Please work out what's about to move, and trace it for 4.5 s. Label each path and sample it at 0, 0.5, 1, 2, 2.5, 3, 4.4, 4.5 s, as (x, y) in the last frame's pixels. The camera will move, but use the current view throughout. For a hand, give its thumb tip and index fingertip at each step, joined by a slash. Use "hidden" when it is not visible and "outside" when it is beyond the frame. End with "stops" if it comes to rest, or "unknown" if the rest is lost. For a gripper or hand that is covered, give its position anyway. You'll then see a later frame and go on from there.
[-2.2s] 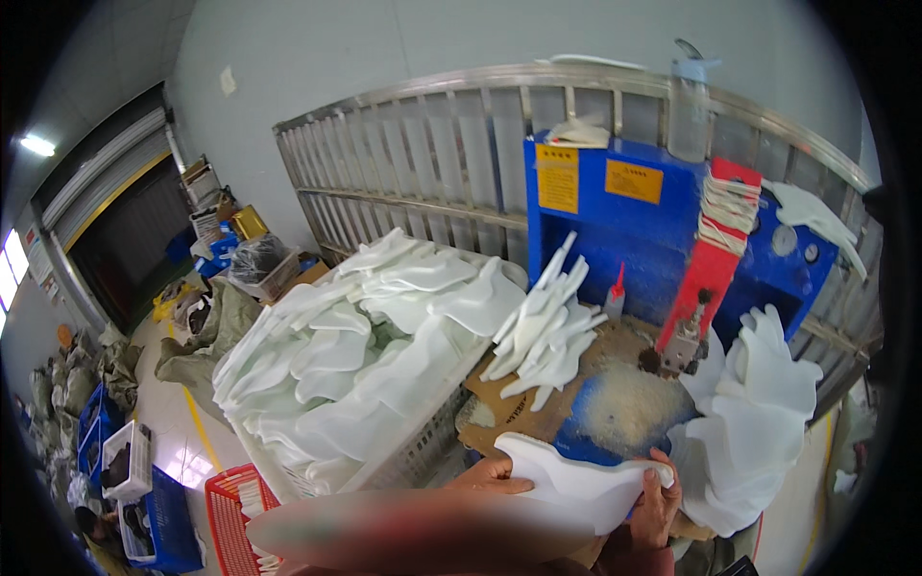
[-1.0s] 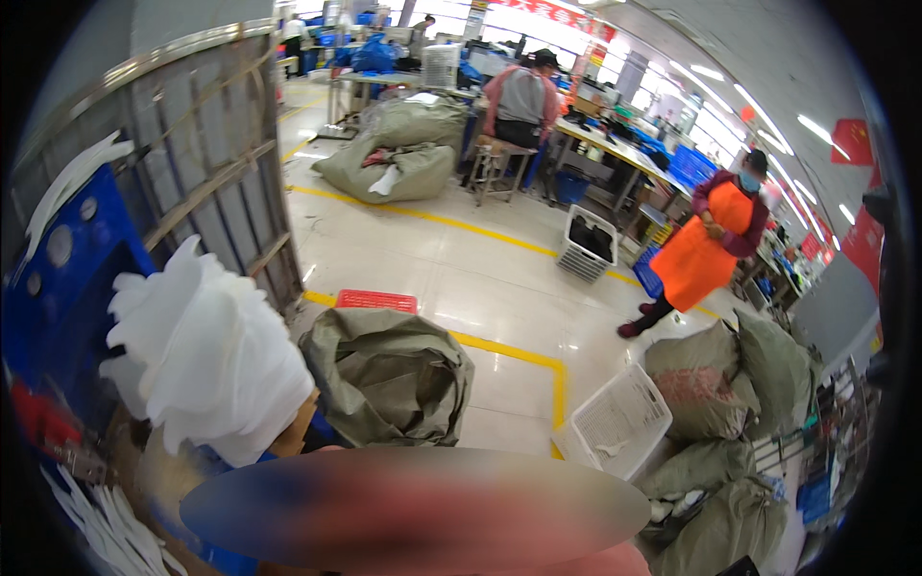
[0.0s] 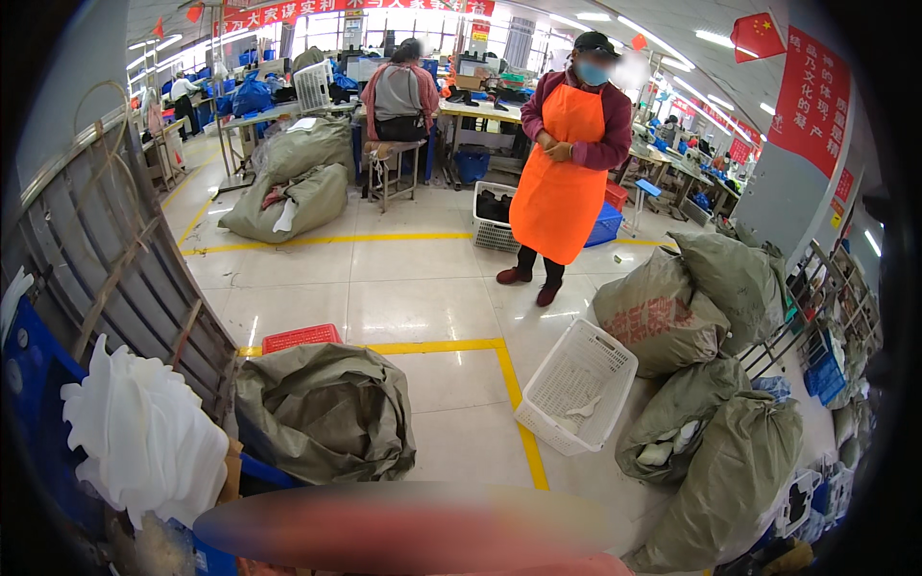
left hand: (263, 549)/(258, 528) (262, 541)/(263, 517) (256, 546)/(257, 519) (249, 562)/(249, 537) (248, 561)/(249, 535) (263, 563)/(253, 536) outside/(240, 540) outside/(245, 539)
right hand: (247, 539)/(236, 538) (250, 540)/(244, 542) (252, 539)/(247, 543) (258, 540)/(259, 549) (260, 541)/(262, 552) (278, 552)/(260, 540) (248, 531)/(239, 527) (246, 536)/(237, 533)

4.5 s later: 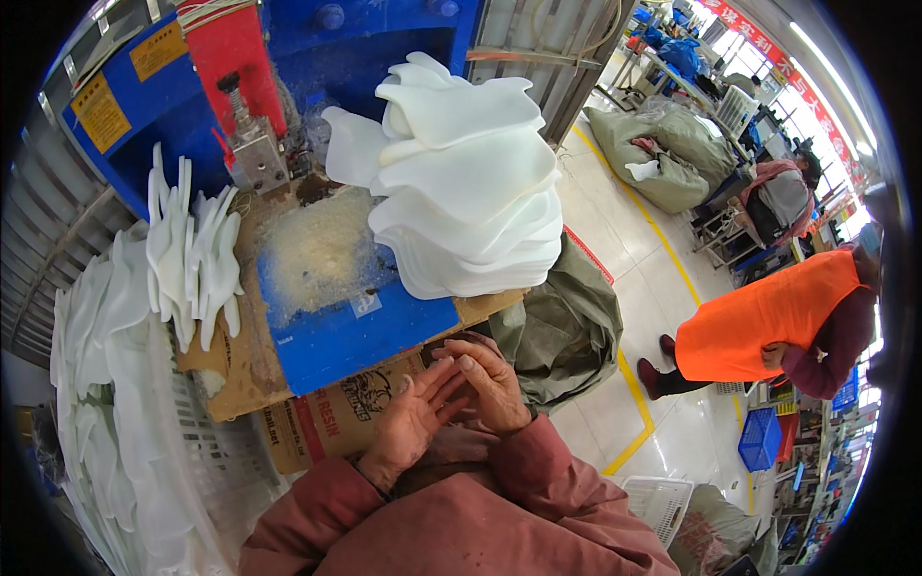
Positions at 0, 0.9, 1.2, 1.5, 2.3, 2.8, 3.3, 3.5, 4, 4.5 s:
white winged foam panel: (474, 161) (474, 161) (474, 161) (474, 161) (474, 161) (474, 161) (464, 123) (473, 92) (401, 289) (366, 344)
left hand: (397, 373)/(452, 359) (432, 396)/(431, 380) (437, 398)/(433, 378) (455, 411)/(451, 385) (429, 373)/(418, 318) (376, 370)/(360, 327) (361, 382)/(365, 340) (363, 368)/(365, 333) (336, 363)/(335, 319) (308, 367)/(298, 328)
right hand: (462, 361)/(447, 343) (432, 378)/(435, 375) (431, 376)/(436, 371) (434, 376)/(434, 366) (443, 402)/(436, 373) (544, 121)/(558, 118) (519, 112)/(529, 109) (534, 98)/(535, 100) (494, 299)/(481, 280) (451, 349)/(433, 325)

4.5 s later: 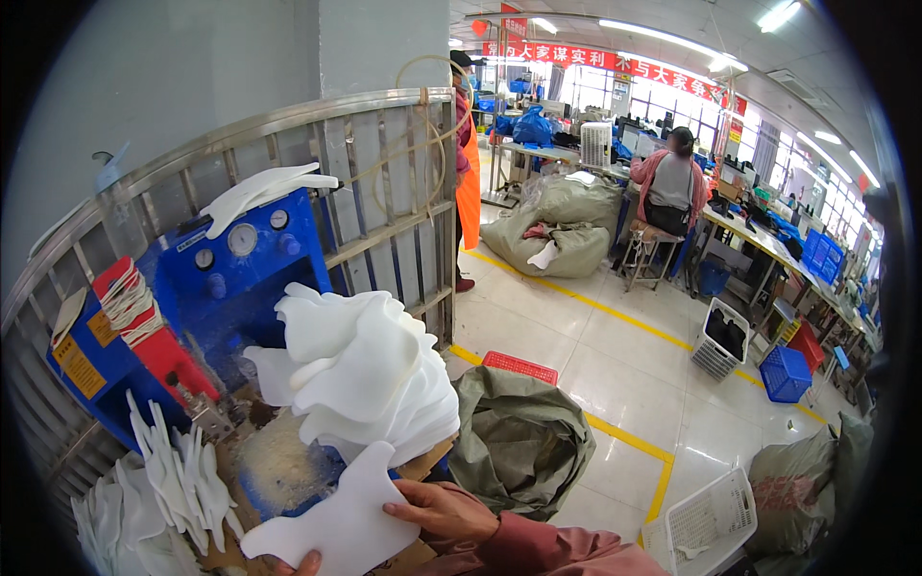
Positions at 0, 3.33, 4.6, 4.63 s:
white winged foam panel: (343, 521) (303, 543) (237, 516) (237, 517)
left hand: (302, 547)/(286, 522) (275, 569)/(259, 549) (208, 552)/(201, 528) (221, 565)/(208, 538)
right hand: (387, 508)/(375, 495) (333, 511)/(328, 506) (259, 476)/(254, 461) (258, 476)/(251, 460)

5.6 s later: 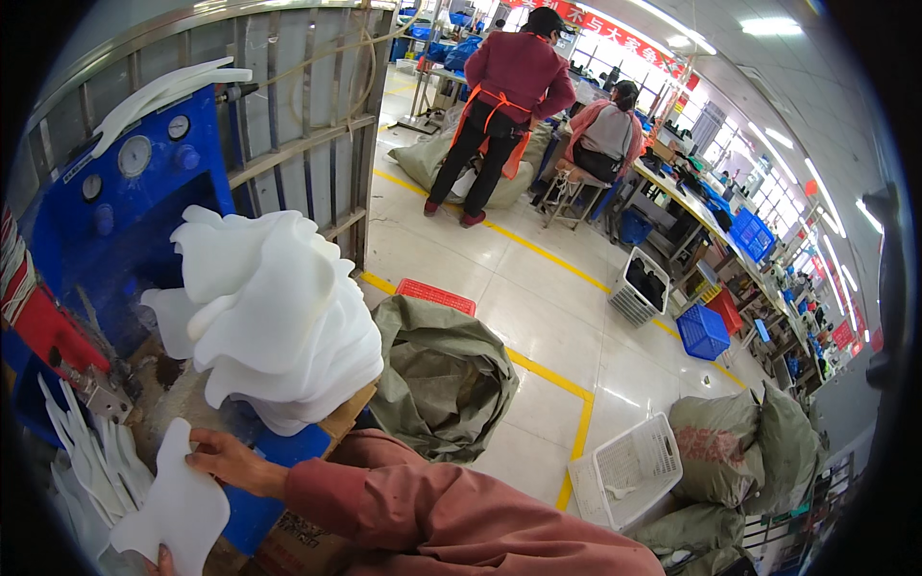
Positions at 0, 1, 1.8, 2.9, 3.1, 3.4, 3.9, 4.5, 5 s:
white winged foam panel: (176, 507) (186, 510) (163, 509) (168, 487) (170, 481) (170, 468) (181, 445) (190, 426) (182, 436)
left hand: outside/(170, 557) (187, 566)/(161, 541) (150, 542)/(133, 519) (147, 520)/(133, 497) (149, 513)/(136, 490) (149, 501)/(137, 476) (152, 473)/(141, 447) (163, 458)/(154, 432) (156, 468)/(146, 441)
right hand: (189, 459)/(176, 439) (202, 464)/(195, 451) (171, 444)/(164, 440) (181, 423)/(173, 415) (184, 415)/(177, 406) (190, 401)/(182, 393) (201, 376)/(198, 365) (207, 353)/(206, 340) (201, 366)/(200, 358)

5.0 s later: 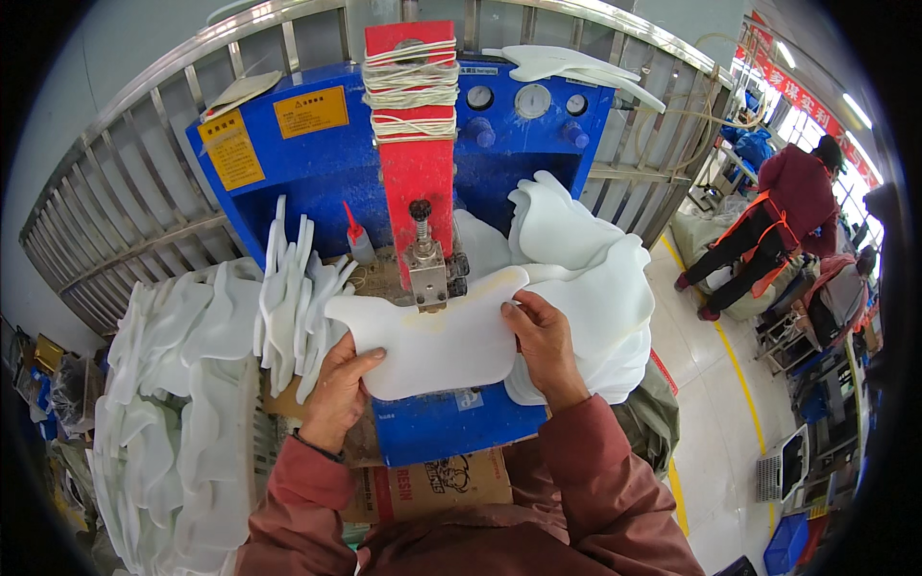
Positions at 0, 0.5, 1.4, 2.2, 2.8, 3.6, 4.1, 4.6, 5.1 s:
white winged foam panel: (435, 346) (457, 351) (486, 361) (514, 366) (526, 377) (403, 435) (390, 437) stops
narrow white foam strip: hidden hidden hidden hidden hidden (267, 321) (267, 321) (277, 279) hidden
left hand: (381, 352)/(385, 324) (402, 359)/(404, 326) (434, 369)/(434, 327) (459, 372)/(460, 334) (473, 382)/(476, 348) (347, 452)/(339, 433) (326, 342)/(317, 312) (285, 305)/(282, 291) (291, 449)/(291, 429)
right hand: (505, 306)/(500, 297) (530, 314)/(525, 304) (561, 325)/(556, 314) (589, 335)/(585, 327) (602, 349)/(599, 341) (486, 415)/(486, 402) (490, 439)/(486, 426) (490, 443)/(486, 430) (429, 467)/(424, 431)

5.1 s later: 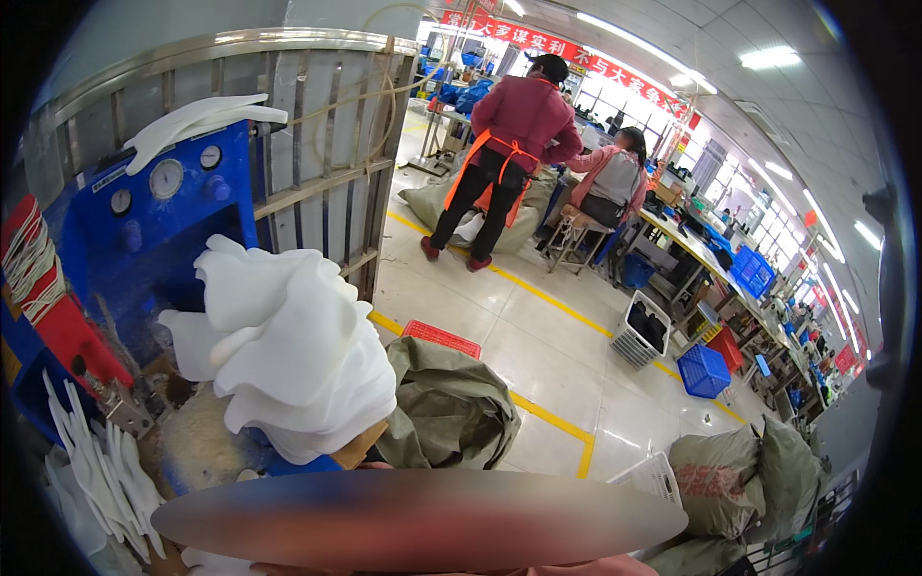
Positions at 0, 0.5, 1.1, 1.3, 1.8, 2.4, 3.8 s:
narrow white foam strip: hidden hidden outside outside (291, 572) (294, 574) (167, 539)
left hand: outside outside/(215, 565) outside/(201, 558) outside/(199, 561) outside/(215, 567) (232, 575)/(229, 567) outside/(205, 570)
right hand: (266, 562)/(232, 537) outside/(255, 571) outside/(267, 559) outside/(274, 556) outside/(275, 550) outside/(281, 549) (265, 569)/(223, 550)

